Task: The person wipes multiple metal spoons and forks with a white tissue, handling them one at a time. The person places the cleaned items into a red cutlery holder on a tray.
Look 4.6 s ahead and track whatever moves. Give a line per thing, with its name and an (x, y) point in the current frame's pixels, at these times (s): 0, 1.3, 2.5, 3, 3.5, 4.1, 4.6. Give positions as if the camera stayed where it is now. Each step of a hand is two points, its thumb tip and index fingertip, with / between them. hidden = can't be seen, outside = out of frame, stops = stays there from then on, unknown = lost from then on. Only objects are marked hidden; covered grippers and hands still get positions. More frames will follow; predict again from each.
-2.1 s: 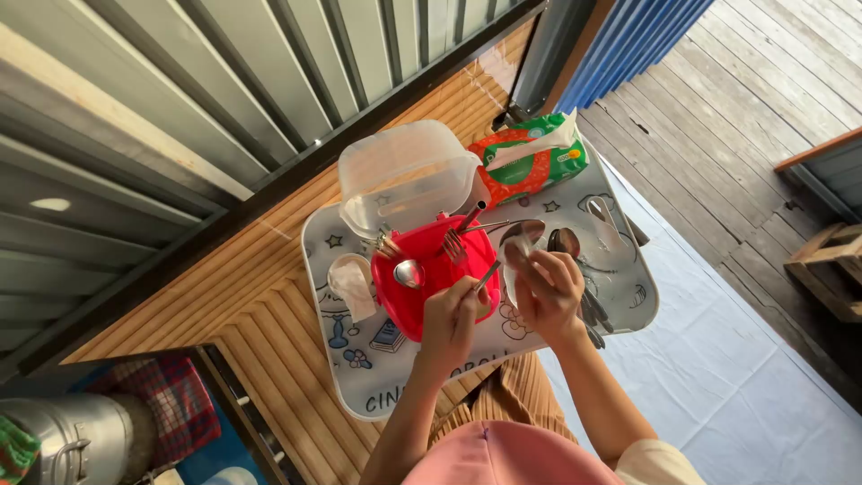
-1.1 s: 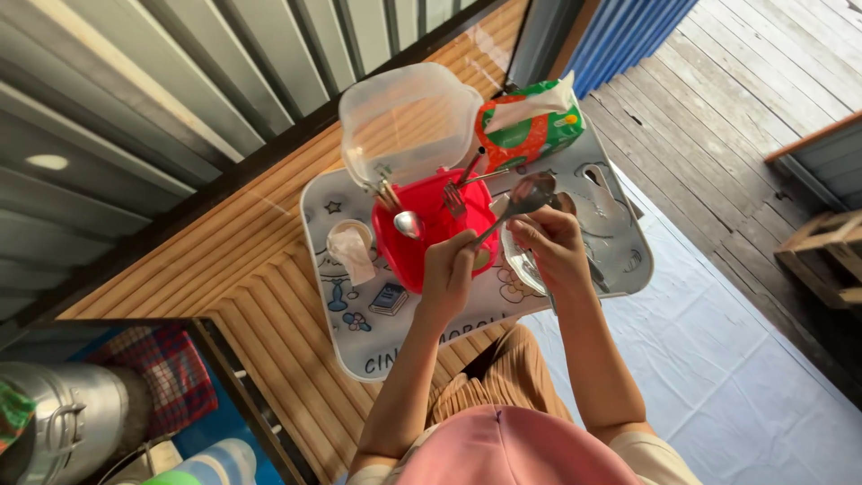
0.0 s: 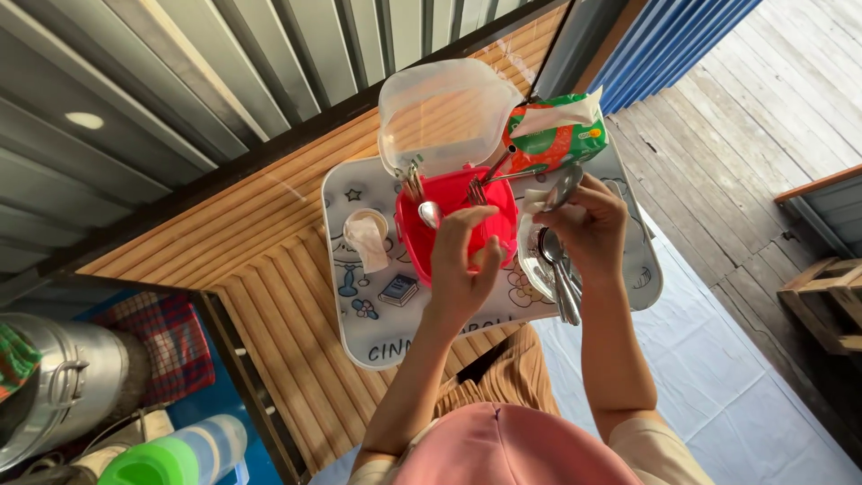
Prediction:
metal spoon: (555, 198) (434, 233) (434, 232) (434, 233) (438, 234) (440, 233) (437, 241)
left hand: (494, 236)/(499, 209) (445, 233)/(435, 223) (442, 237)/(431, 228) (442, 235)/(430, 221) (444, 235)/(434, 222) (448, 232)/(439, 221) (443, 241)/(435, 225)
right hand: (522, 212)/(544, 210) (507, 216)/(533, 183) (513, 215)/(534, 184) stops

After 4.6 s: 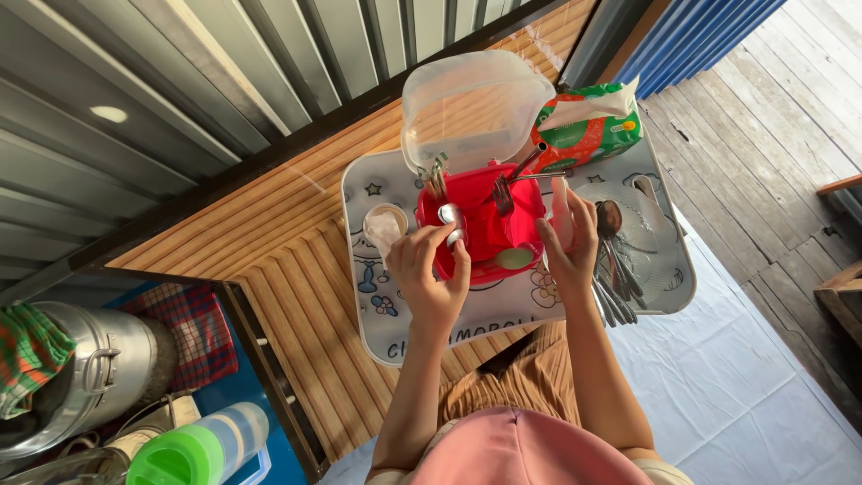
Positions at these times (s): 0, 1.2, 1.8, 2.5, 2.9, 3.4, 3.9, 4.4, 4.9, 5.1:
folded white tissue: (560, 212) (668, 260) (653, 214) (702, 220) (724, 233) (698, 235) (601, 211) (577, 211) (590, 212) (628, 202)
metal spoon: hidden hidden hidden (658, 232) (668, 241) (585, 224) (566, 222) (559, 221) (574, 220) (573, 222)
left hand: (461, 240)/(453, 223) (599, 302)/(607, 280) (585, 305)/(591, 282) (598, 300)/(608, 279) (642, 302)/(632, 251) (553, 253)/(550, 264) (539, 247)/(532, 264) (535, 244)/(534, 259) (547, 241)/(546, 260) (544, 241)/(542, 263)
right hand: (542, 219)/(562, 187) (637, 271)/(683, 239) (622, 239)/(658, 203) (664, 223)/(721, 200) (685, 235)/(715, 225) (690, 248)/(691, 225) (599, 224)/(595, 212) (573, 229)/(568, 223) (587, 230)/(584, 221) (629, 218)/(622, 202)

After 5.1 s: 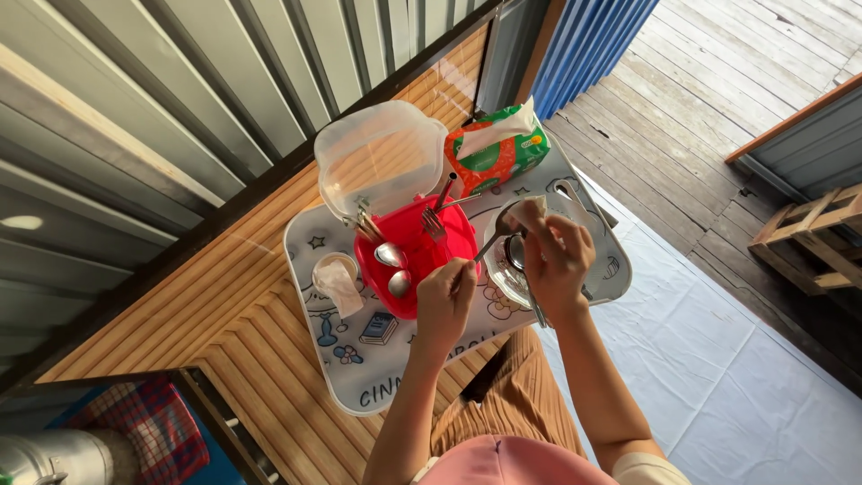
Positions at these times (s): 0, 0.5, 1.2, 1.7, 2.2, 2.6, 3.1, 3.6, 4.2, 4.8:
folded white tissue: (531, 214) (521, 216) (534, 223) (504, 245) (565, 227) (534, 215) (505, 236) (537, 217) (524, 214) (531, 219)
right hand: (535, 228)/(526, 216) (522, 234)/(519, 228) (532, 240)/(531, 237) (507, 264)/(498, 255) (564, 243)/(561, 233) (541, 234)/(536, 238) (513, 251)/(507, 252) (540, 239)/(532, 243) (531, 234)/(520, 227) (537, 242)/(527, 234)

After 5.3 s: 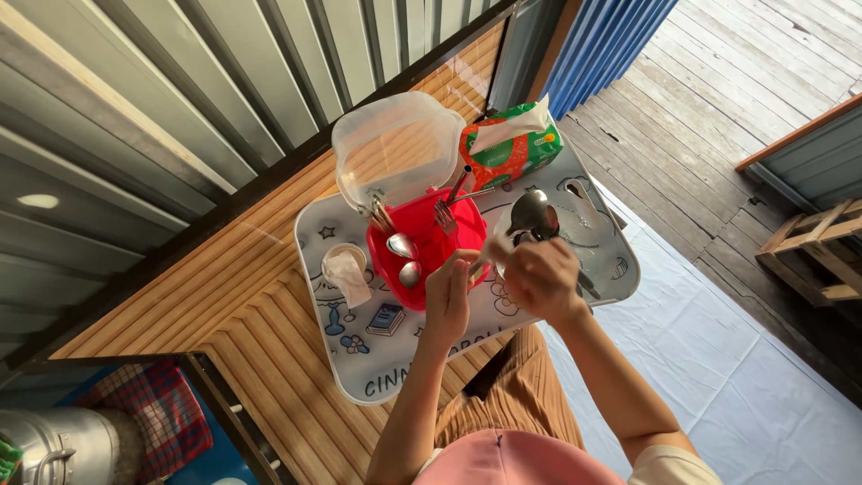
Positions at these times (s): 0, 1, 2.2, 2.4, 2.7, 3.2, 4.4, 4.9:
folded white tissue: (496, 251) (564, 208) (511, 209) (509, 217) (508, 217) (507, 215) (502, 219) (501, 219)
metal spoon: (506, 237) (509, 231) (380, 257) (397, 254) (401, 254) (403, 261) stops
left hand: (455, 262)/(488, 265) (476, 266)/(493, 260) (392, 259)/(372, 237) (407, 251)/(388, 233) (415, 248)/(400, 236) (418, 249)/(410, 243) (413, 251)/(404, 243) (413, 255)/(407, 252)
right hand: (510, 267)/(504, 269) (568, 226)/(550, 248) (494, 217)/(506, 190) (495, 226)/(507, 198) (491, 228)/(507, 198) (492, 224)/(506, 194) (486, 226)/(498, 199) (487, 228)/(500, 198)

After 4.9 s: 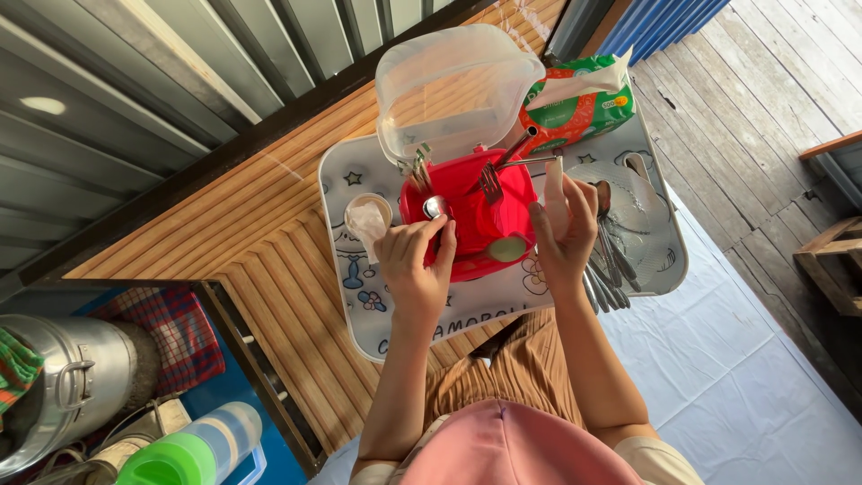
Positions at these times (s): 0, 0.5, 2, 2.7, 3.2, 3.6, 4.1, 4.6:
folded white tissue: (554, 195) (553, 195) (639, 214) (629, 202) (646, 229) (669, 224) (649, 211) (621, 218)
metal spoon: hidden hidden hidden (603, 223) (621, 223) (605, 227) (604, 239) (598, 236)
left hand: (453, 222)/(448, 218) (453, 221)/(446, 218) (600, 288)/(601, 275) (587, 276)/(589, 264) (619, 269)/(620, 248) (579, 259)/(602, 238) (576, 273)/(598, 253) (571, 274)/(588, 251)
right hand: (536, 203)/(556, 172) (535, 204)/(555, 172) (606, 242)/(644, 202) (597, 230)/(639, 190) (610, 241)/(662, 212) (657, 246)/(662, 232) (646, 233)/(641, 225) (621, 241)/(610, 232)

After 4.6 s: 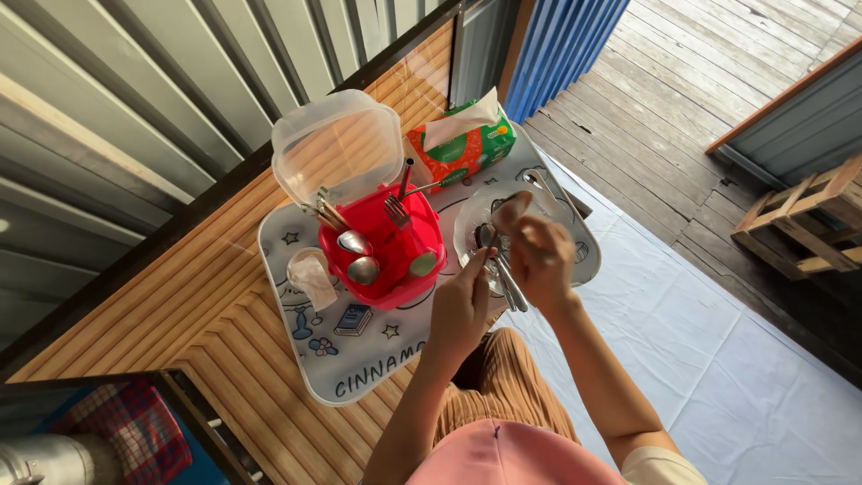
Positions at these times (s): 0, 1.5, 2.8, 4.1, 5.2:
folded white tissue: (509, 217) (561, 198) (495, 240) (490, 234) (457, 207)
metal spoon: (494, 236) (483, 245) (485, 243) (479, 229) (338, 250)
left hand: (479, 274)/(491, 251) (453, 272)/(470, 264) (458, 271)/(473, 266) (460, 269)/(468, 249) (351, 250)/(318, 227)
right hand: (513, 236)/(505, 230) (567, 214)/(562, 198) (504, 266)/(495, 253) (487, 240)/(480, 242) (457, 217)/(454, 206)

